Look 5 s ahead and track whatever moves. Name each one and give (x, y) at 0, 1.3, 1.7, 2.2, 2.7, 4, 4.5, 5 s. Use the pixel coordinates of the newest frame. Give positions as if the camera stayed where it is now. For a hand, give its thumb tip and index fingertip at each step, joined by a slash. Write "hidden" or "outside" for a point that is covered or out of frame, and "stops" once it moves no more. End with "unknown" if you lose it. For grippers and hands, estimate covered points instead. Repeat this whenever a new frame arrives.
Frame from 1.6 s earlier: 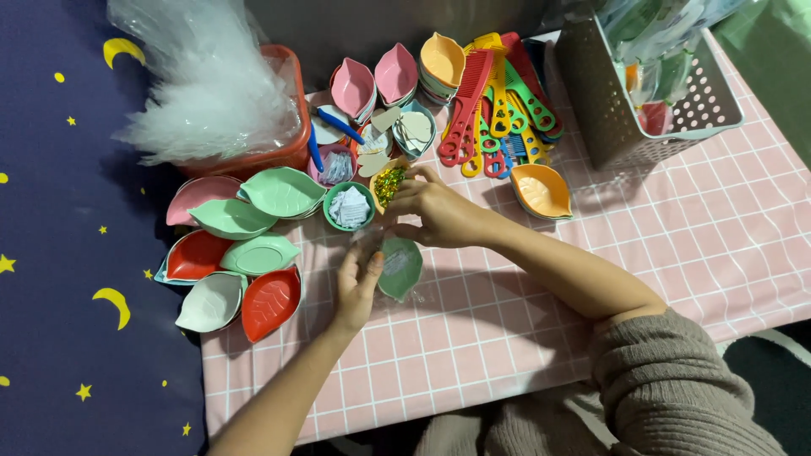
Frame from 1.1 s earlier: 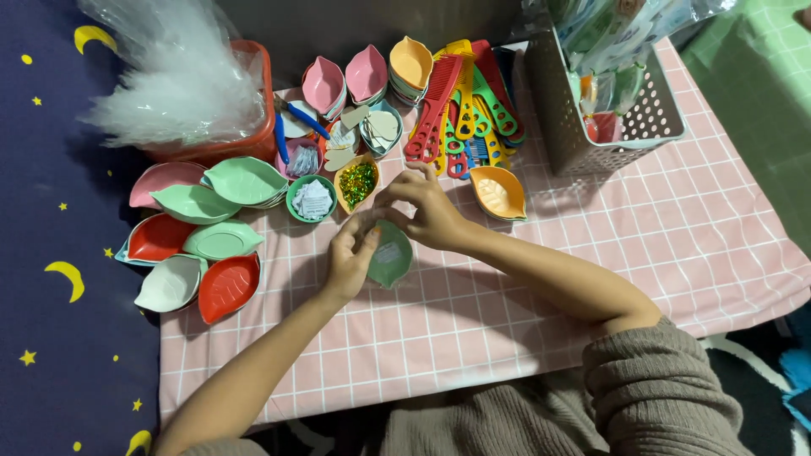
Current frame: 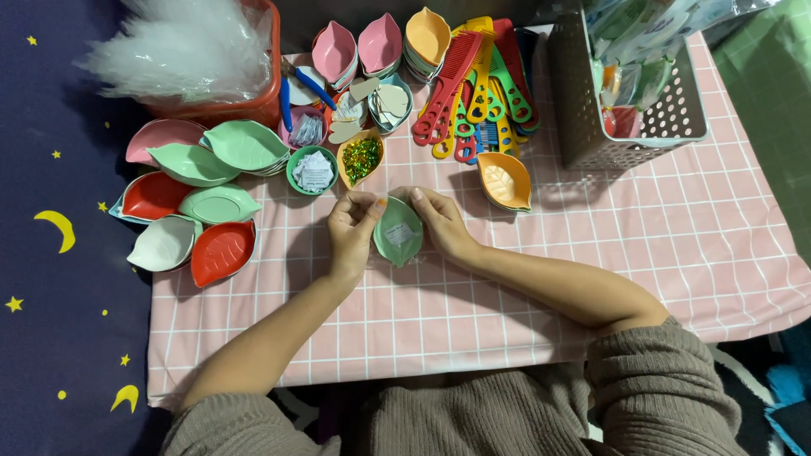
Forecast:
green leaf dish in clear bag: (398, 232) (411, 234) (410, 235) (410, 234) (412, 234) (402, 238) (411, 243) (410, 248)
left hand: (386, 197)/(378, 202) (399, 200)/(391, 192) (397, 200)/(393, 197) (395, 196)/(388, 193) (396, 197)/(389, 193) (387, 197)/(389, 190) (386, 200)/(385, 194) (382, 202)/(381, 201)
right hand: (405, 184)/(385, 197) (410, 188)/(402, 198) (409, 188)/(397, 195) (405, 190)/(396, 196) (404, 189)/(394, 196) (393, 200)/(388, 208) (401, 199)/(401, 212) (391, 210)/(394, 223)

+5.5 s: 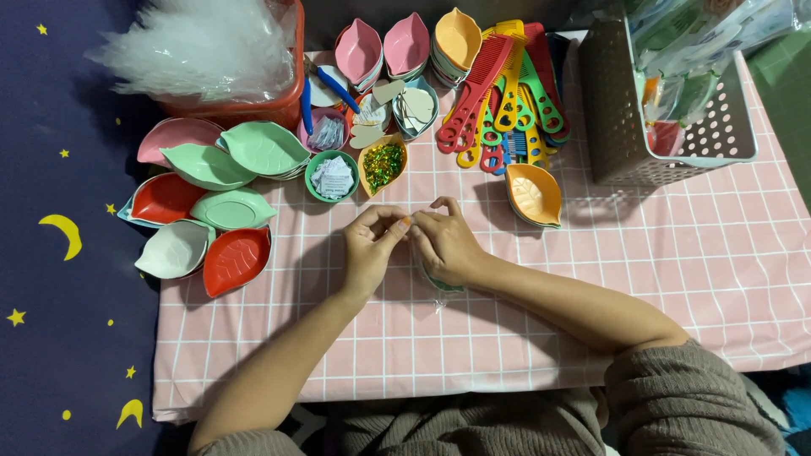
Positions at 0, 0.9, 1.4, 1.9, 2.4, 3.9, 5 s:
green leaf dish in clear bag: (438, 269) (428, 270) (411, 288) (403, 285) (411, 268) (403, 237) (404, 239)
shiny twist tie: hidden hidden hidden hidden (399, 145) (391, 206) (388, 205)
left hand: (408, 218)/(406, 215) (423, 232)/(423, 228) (422, 256)/(421, 242) (406, 256)/(414, 255) (401, 236)/(412, 238) (392, 208)/(387, 201) (390, 205)/(380, 190)
right hand: (412, 229)/(411, 238) (408, 221)/(388, 223) (403, 234)/(389, 237) (391, 158)/(394, 153) (389, 156)/(390, 151) (395, 197)/(395, 203) (391, 204)/(390, 204)

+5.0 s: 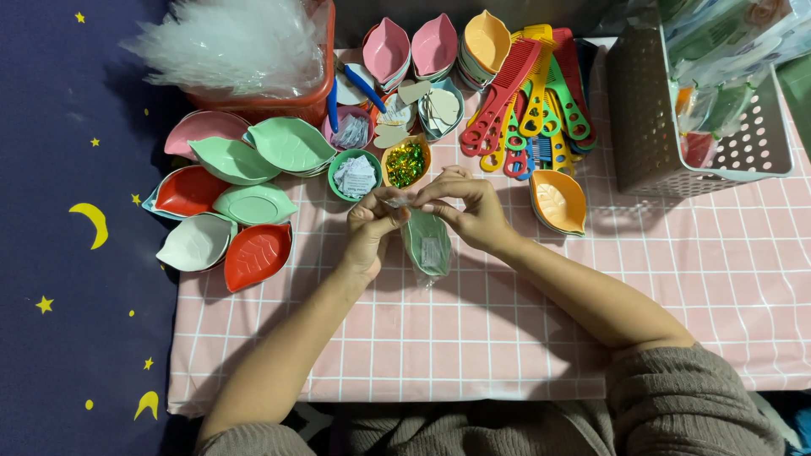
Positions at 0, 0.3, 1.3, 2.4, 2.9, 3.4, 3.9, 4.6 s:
green leaf dish in clear bag: (427, 242) (427, 248) (413, 241) (442, 198) outside outside (784, 120) (758, 135)
left hand: (413, 207)/(403, 192) (415, 211)/(405, 196) (414, 211)/(393, 198) (434, 231)/(434, 208) (439, 237)/(453, 227) stops
right hand: (416, 207)/(416, 207) (414, 218)/(414, 211) (413, 207)/(415, 201) (440, 169)/(443, 150) outside outside outside (720, 79)/(739, 53)

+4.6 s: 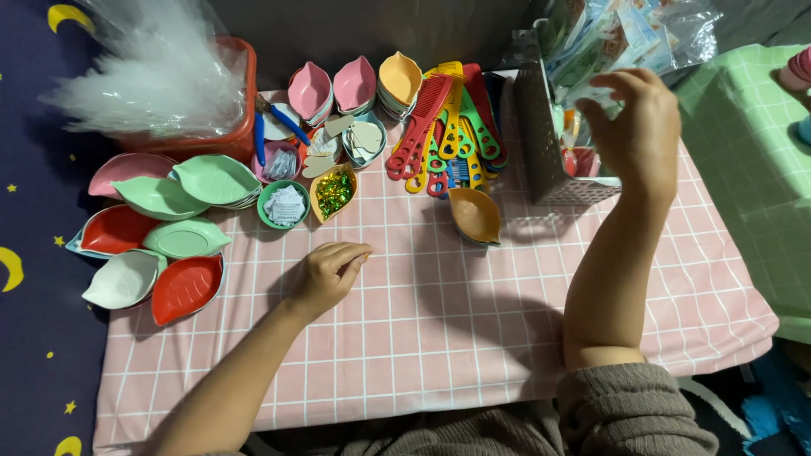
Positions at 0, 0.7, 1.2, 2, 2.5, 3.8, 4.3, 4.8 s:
green leaf dish in clear bag: (625, 147) (612, 159) stops
clear plastic bag: hidden hidden hidden (353, 280) (334, 272) (365, 297) (351, 293) (354, 290)
left hand: (362, 256)/(371, 250) (189, 149)/(142, 126) (151, 107)/(152, 97) (320, 242)/(320, 214) (314, 234)/(301, 210) (343, 257)/(328, 256) (338, 249)/(327, 250) (326, 248)/(318, 258)
right hand: (580, 102)/(591, 81) (403, 251)/(405, 249) (393, 254)/(399, 250) (402, 247)/(405, 246) (355, 275)/(350, 261) (350, 238)/(352, 239) (350, 232)/(352, 239) (352, 235)/(359, 241)

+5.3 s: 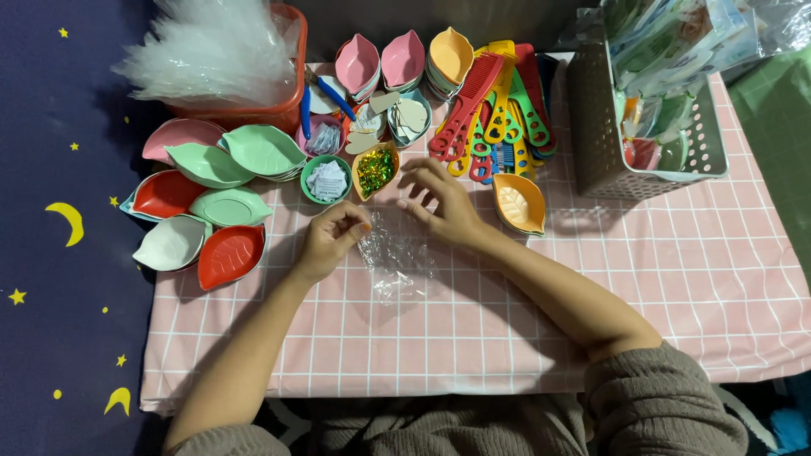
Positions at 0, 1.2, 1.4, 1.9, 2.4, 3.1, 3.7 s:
clear plastic bag: (394, 266) (392, 278) (394, 279) (396, 269) (376, 275) (370, 288) (337, 295)
orange leaf-shaped dish: (520, 203) (512, 205) (505, 198) (372, 181) (379, 203) (380, 232) (356, 239)
left hand: (374, 223)/(370, 225) (375, 229)/(373, 233) (378, 233)/(376, 236) (373, 234)/(369, 236) (367, 223)/(363, 219) (363, 235)/(360, 208) (346, 237)/(358, 211)
right hand: (394, 203)/(398, 186) (503, 182)/(503, 177) (510, 178)/(510, 167) (396, 160)/(398, 156) (393, 180)/(392, 173) (389, 210)/(392, 201) (332, 190)/(327, 173)

